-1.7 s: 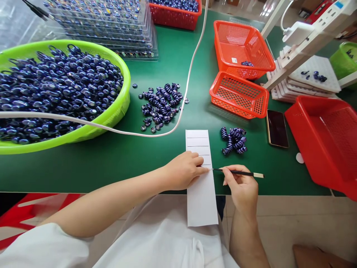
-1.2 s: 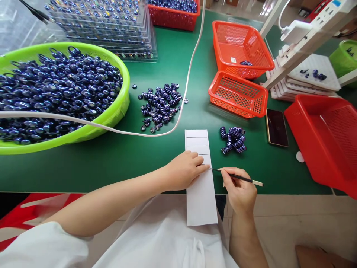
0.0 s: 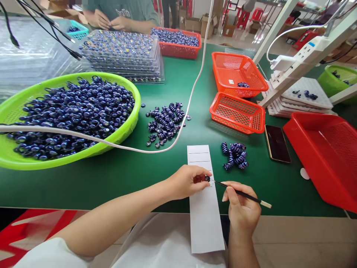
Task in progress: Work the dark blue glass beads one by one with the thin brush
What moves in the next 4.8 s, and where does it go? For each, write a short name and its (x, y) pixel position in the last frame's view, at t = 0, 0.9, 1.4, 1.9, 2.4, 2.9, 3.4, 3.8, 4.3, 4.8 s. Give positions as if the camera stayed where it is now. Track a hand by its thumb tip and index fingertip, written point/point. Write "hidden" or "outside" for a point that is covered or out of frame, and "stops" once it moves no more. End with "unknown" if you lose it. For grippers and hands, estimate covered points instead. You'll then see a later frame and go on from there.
thin black brush with pale end: (243, 194) (237, 195) (237, 195) (236, 195) (234, 196) (236, 196) (235, 194) (240, 197) (257, 196) (257, 197)
dark blue glass bead: (207, 179) (205, 181) (205, 181) (205, 181) (205, 181) (205, 181) (205, 181) (197, 172) hidden hidden
left hand: (208, 185)/(212, 178) (205, 185)/(212, 180) (205, 185)/(212, 180) (205, 185)/(212, 180) (203, 185)/(210, 182) (203, 185)/(210, 181) (203, 185)/(210, 181) (195, 173)/(202, 167) (214, 165)/(224, 159) (224, 169)/(225, 170)
right hand: (229, 187)/(232, 187) (223, 189)/(225, 188) (222, 190)/(224, 188) (221, 189)/(223, 187) (219, 192)/(220, 189) (222, 192)/(224, 189) (221, 190)/(222, 187) (227, 192)/(228, 190) (246, 188)/(247, 188) (246, 189)/(247, 188)

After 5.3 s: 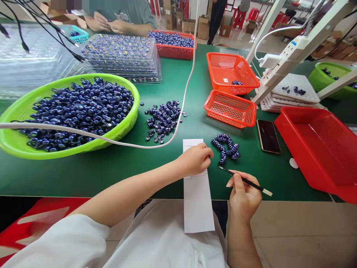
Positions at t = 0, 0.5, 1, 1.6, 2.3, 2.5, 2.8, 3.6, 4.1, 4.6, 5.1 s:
thin black brush with pale end: (246, 181) (231, 177) (231, 177) (234, 177) (238, 178) (237, 178) (237, 179) (232, 180) (230, 180) (228, 180) (232, 183)
left hand: (206, 159)/(211, 159) (193, 176)/(202, 177) (194, 177)/(200, 178) (193, 173)/(201, 173) (205, 168)/(209, 165) (204, 169)/(209, 167) (205, 172)/(209, 166) stops
right hand: (237, 174)/(239, 174) (218, 173)/(220, 175) (218, 172)/(220, 175) (223, 173)/(226, 174) (229, 172)/(231, 174) (228, 172)/(231, 173) (227, 172)/(230, 174) (218, 175)/(220, 174) (217, 175)/(218, 173) (216, 177)/(217, 175) (219, 178)/(219, 175)

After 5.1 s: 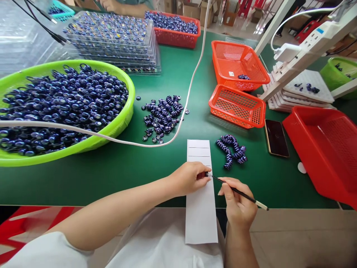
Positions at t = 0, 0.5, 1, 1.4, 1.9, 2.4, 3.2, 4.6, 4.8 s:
thin black brush with pale end: (240, 192) (236, 189) (233, 189) (258, 193) (262, 194) (262, 196) (261, 196) (235, 186) (235, 184)
left hand: (209, 179)/(212, 173) (208, 179)/(212, 173) (209, 179)/(213, 172) (172, 148)/(176, 132) (225, 167)/(228, 165) (229, 165)/(230, 166) (223, 165)/(227, 166) (191, 185)/(202, 184) (192, 185)/(202, 184)
right hand: (225, 186)/(226, 183) (222, 184)/(222, 182) (221, 184)/(222, 180) (245, 185)/(245, 183) (253, 185)/(253, 185) (252, 186)/(252, 185) (252, 186)/(252, 185) (222, 181)/(224, 182) (221, 181)/(223, 182)

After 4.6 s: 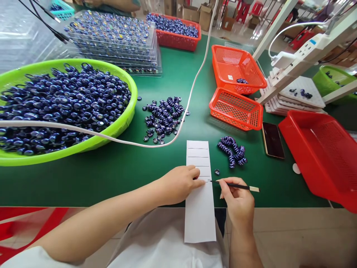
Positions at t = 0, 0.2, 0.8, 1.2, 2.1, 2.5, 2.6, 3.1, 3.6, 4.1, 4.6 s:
thin black brush with pale end: (235, 185) (234, 184) (238, 186) (240, 187) hidden hidden hidden (268, 190) (242, 186) (240, 188) (238, 188)
dark blue glass bead: hidden hidden (196, 171) hidden hidden hidden hidden (205, 165) (207, 173) stops
left hand: (192, 185)/(202, 184) (193, 185)/(202, 184) (201, 177)/(202, 171) (197, 171)/(202, 169) (235, 165)/(233, 167) unknown

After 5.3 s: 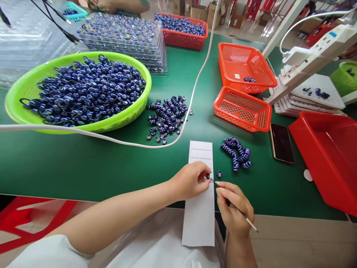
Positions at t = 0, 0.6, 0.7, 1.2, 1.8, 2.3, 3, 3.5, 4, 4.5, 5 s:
thin black brush with pale end: (234, 205) (237, 195) (237, 194) (237, 193) (250, 198) (262, 203) (234, 187) (236, 188) (239, 188) (249, 192) (242, 192)
dark blue glass bead: (219, 174) (219, 174) (219, 174) (219, 174) (219, 174) hidden hidden hidden hidden (207, 170) (207, 176)
left hand: (207, 181)/(209, 175) (206, 180)/(211, 176) (206, 180)/(211, 176) (206, 181)/(211, 177) (171, 142)/(176, 129) (220, 177)/(220, 174) (189, 185)/(202, 186) (192, 187)/(203, 185) (192, 185)/(203, 184) (208, 175)/(213, 170) (210, 183)/(211, 174)
right hand: (219, 194)/(220, 193) (223, 189)/(224, 186) (222, 188)/(223, 186) (223, 187)/(224, 184) (235, 187)/(237, 185) (251, 191)/(254, 191) (221, 183)/(222, 184) (221, 183)/(223, 184) (225, 183)/(226, 184) (239, 183)/(241, 185) (228, 183)/(229, 183)

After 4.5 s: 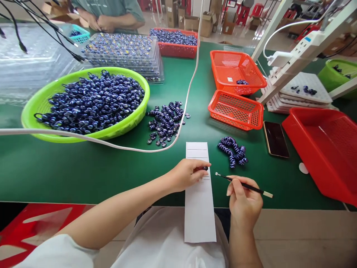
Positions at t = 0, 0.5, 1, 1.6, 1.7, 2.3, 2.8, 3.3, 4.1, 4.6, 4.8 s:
thin black brush with pale end: (245, 185) (238, 186) (237, 186) (236, 186) (236, 188) (236, 189) (234, 190) (236, 188) (235, 188) (237, 187) (249, 194)
dark blue glass bead: (205, 168) (206, 174) (207, 174) (206, 175) (206, 175) (207, 175) (206, 176) (206, 175) (205, 175) (206, 174) (186, 148)
left hand: (206, 172)/(211, 168) (209, 180)/(209, 172) (207, 181)/(209, 174) (207, 181)/(209, 174) (208, 181)/(209, 174) (208, 181)/(209, 174) (208, 181)/(209, 175) (208, 180)/(209, 174) (207, 180)/(209, 174) (207, 178)/(209, 173) (185, 153)/(189, 144)
right hand: (235, 178)/(237, 180) (225, 179)/(226, 179) (222, 179)/(223, 178) (221, 180)/(222, 179) (221, 181)/(222, 180) (221, 184)/(223, 182) (220, 183)/(221, 182) (223, 181)/(223, 179) (221, 182)/(221, 181) (224, 182)/(224, 180) (237, 186)/(238, 186)

